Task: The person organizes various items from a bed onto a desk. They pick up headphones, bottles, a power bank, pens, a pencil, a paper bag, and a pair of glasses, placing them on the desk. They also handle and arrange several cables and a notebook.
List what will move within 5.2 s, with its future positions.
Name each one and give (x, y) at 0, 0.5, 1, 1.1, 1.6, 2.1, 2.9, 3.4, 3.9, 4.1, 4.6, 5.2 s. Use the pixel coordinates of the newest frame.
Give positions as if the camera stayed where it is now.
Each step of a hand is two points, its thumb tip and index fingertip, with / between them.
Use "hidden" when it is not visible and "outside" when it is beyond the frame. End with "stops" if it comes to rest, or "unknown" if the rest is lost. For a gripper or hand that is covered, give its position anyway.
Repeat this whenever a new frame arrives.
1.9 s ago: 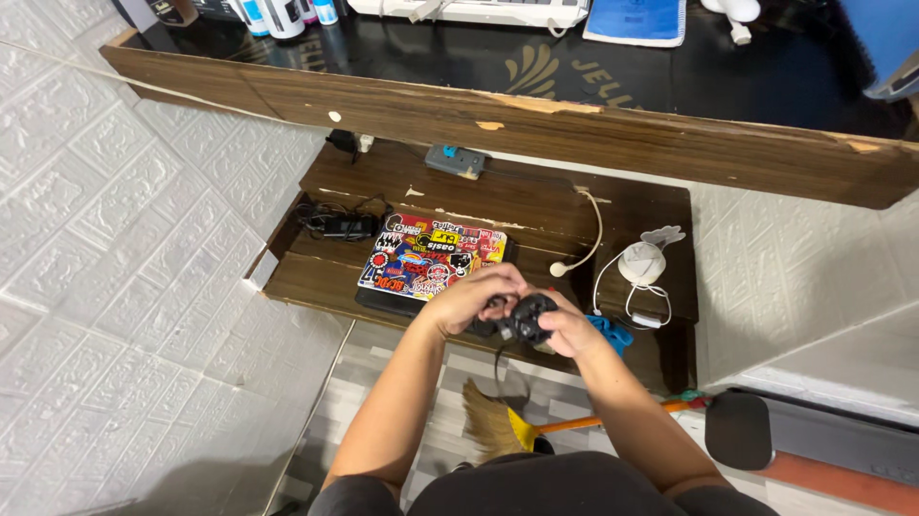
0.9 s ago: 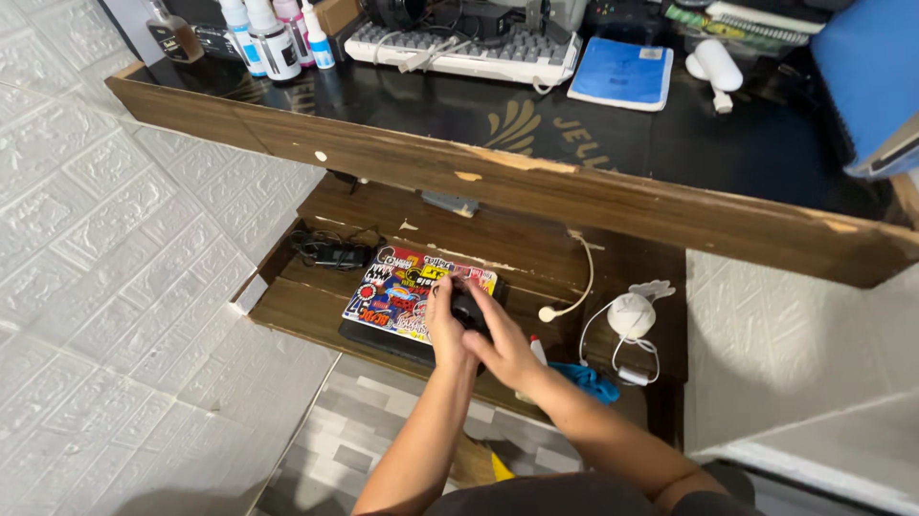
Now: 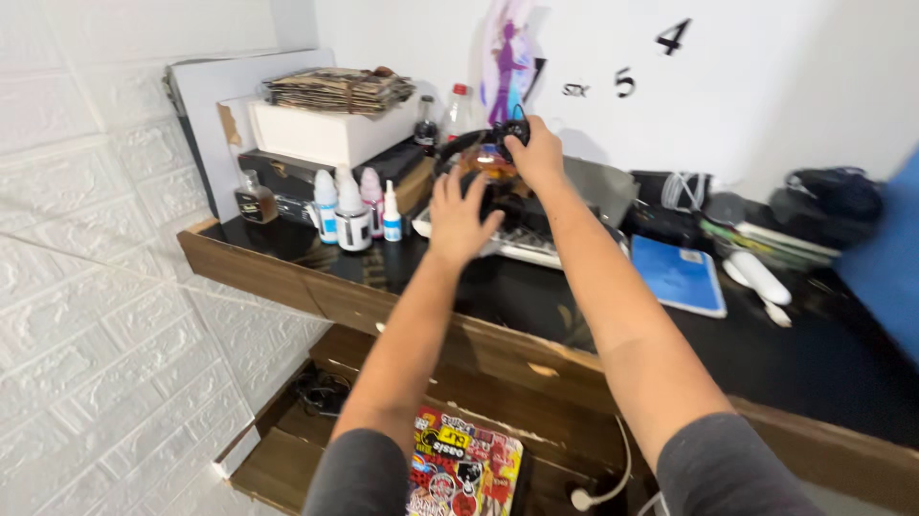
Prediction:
left hand: (501, 215)/(484, 172) (503, 229)/(488, 186) (482, 201)/(464, 164) (442, 188)/(434, 172) outside outside unknown
right hand: (511, 139)/(525, 119) (495, 153)/(498, 141) (498, 124)/(496, 120) (478, 142)/(478, 130) outside outside unknown

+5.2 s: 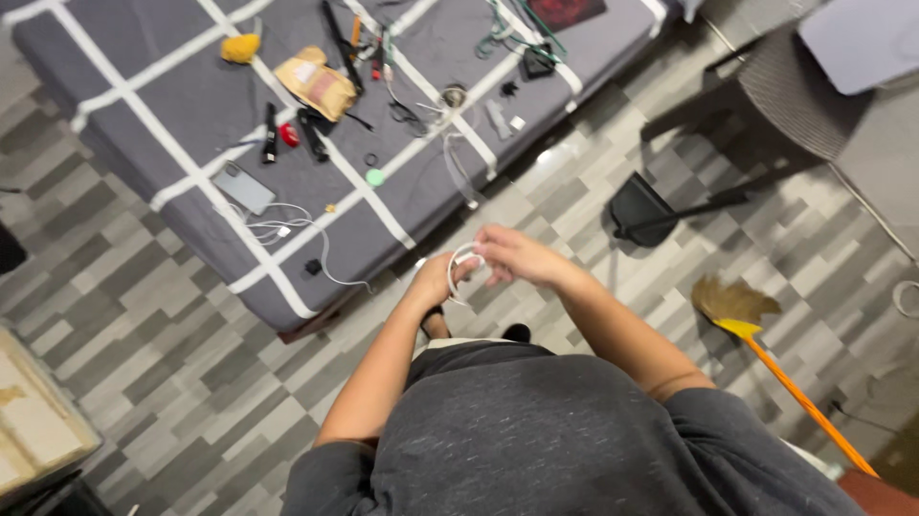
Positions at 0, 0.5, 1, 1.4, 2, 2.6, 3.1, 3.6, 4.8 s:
white charger with white cable: (457, 269) (543, 324) (502, 315) (490, 298) (624, 332) (858, 323) outside outside outside
left hand: (476, 261)/(465, 268) (534, 320)/(542, 310) (492, 316)/(489, 292) (490, 302)/(483, 278) (604, 328)/(609, 311) (799, 323)/(805, 306) outside outside outside
right hand: (483, 247)/(479, 252) (559, 239)/(553, 241) (529, 267)/(524, 271) (520, 289)/(519, 296) (648, 279)/(640, 280) (829, 353)/(830, 349) outside outside outside

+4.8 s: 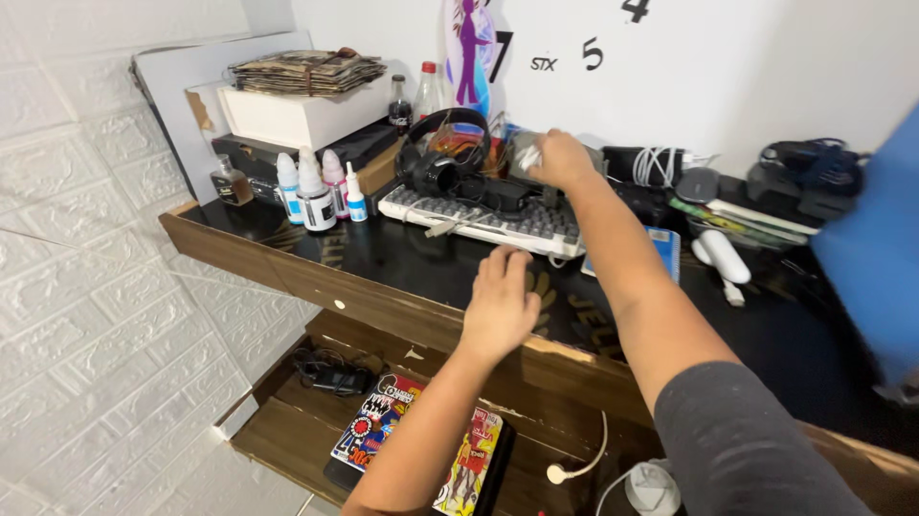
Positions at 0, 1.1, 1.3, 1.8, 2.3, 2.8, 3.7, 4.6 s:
white charger with white cable: (527, 156) (528, 212) hidden hidden hidden hidden hidden hidden
left hand: (529, 295)/(528, 258) (438, 449)/(425, 417) outside outside unknown
right hand: (534, 170)/(539, 149) (377, 353)/(362, 347) outside outside unknown

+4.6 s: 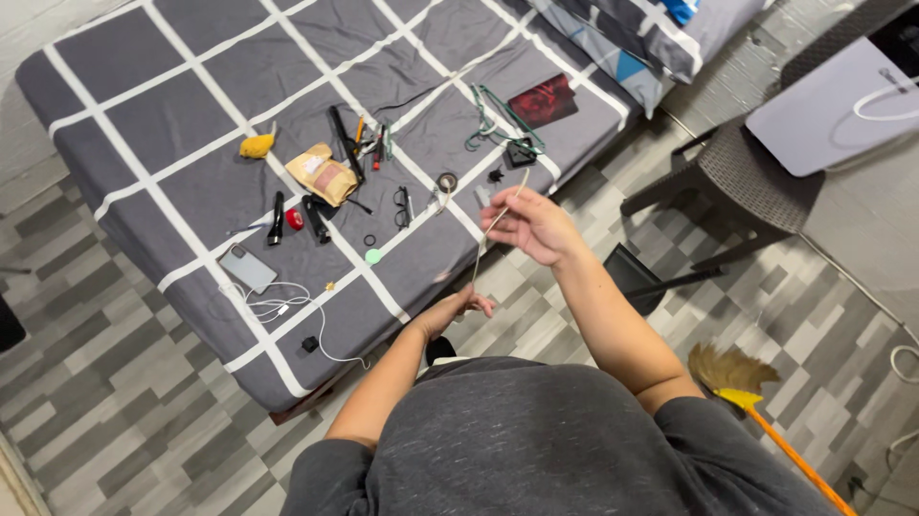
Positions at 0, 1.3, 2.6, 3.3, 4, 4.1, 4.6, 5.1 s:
white charger with cream cable: (474, 287) (619, 332) (660, 283) (753, 304) (897, 396) outside outside outside
left hand: (473, 286)/(487, 314) (594, 317)/(610, 328) (661, 297)/(671, 273) (723, 309)/(735, 294) (876, 387)/(889, 395) outside outside outside
right hand: (512, 198)/(501, 201) (646, 324)/(639, 325) (628, 301)/(616, 307) (710, 366)/(693, 366) (891, 404)/(878, 401) (891, 393)/(882, 385) outside outside

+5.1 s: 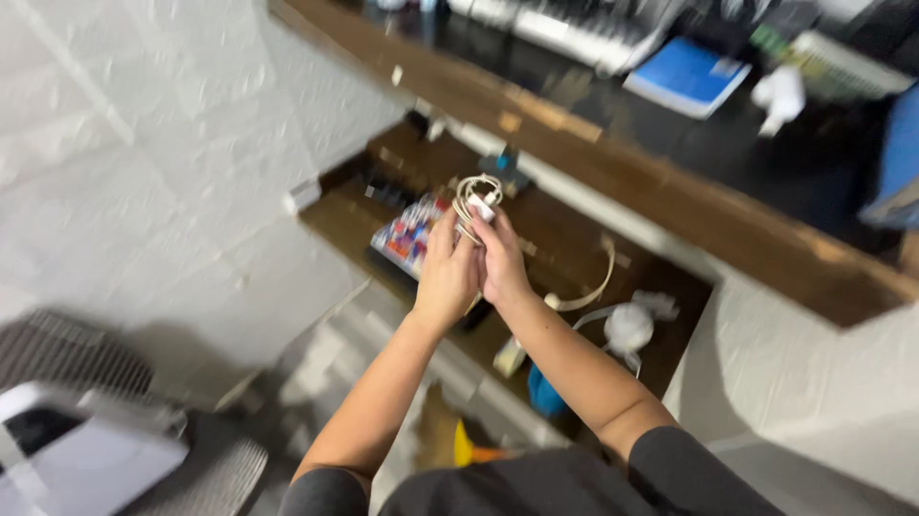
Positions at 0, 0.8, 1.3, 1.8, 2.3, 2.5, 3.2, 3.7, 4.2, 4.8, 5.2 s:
white charger with cream cable: (480, 205) outside outside outside hidden hidden hidden hidden hidden hidden hidden
left hand: (475, 245)/(476, 213) (596, 82)/(595, 61) (598, 86)/(594, 70) (448, 162)/(439, 140) outside outside outside outside outside outside outside
right hand: (476, 215)/(473, 197) outside outside (390, 18)/(375, 12) outside outside outside outside outside outside outside

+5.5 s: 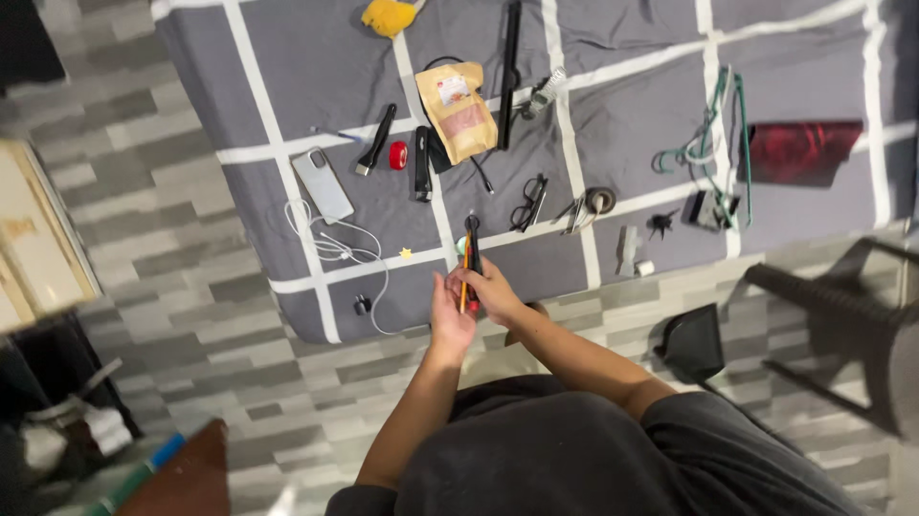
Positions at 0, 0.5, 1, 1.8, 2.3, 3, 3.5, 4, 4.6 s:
bunch of pens and a pencil: (470, 267) (388, 310) (357, 364) (341, 356) (335, 353) (527, 358) outside outside outside
black hair clipper: (422, 162) (422, 162) (422, 162) (423, 155) (437, 186) (561, 414) outside outside outside
black-handled brush: (376, 139) (376, 139) (376, 139) (433, 151) (442, 177) (546, 413) outside outside outside
left hand: (445, 276)/(460, 264) (390, 288)/(397, 297) (365, 343)/(368, 352) (355, 336)/(355, 340) (349, 332)/(349, 335) (559, 350)/(549, 343) outside outside outside
right hand: (461, 272)/(459, 272) (442, 303)/(437, 293) (389, 201)/(385, 179) (420, 184)/(434, 169) (435, 209)/(459, 186) (556, 447)/(529, 396) outside outside outside

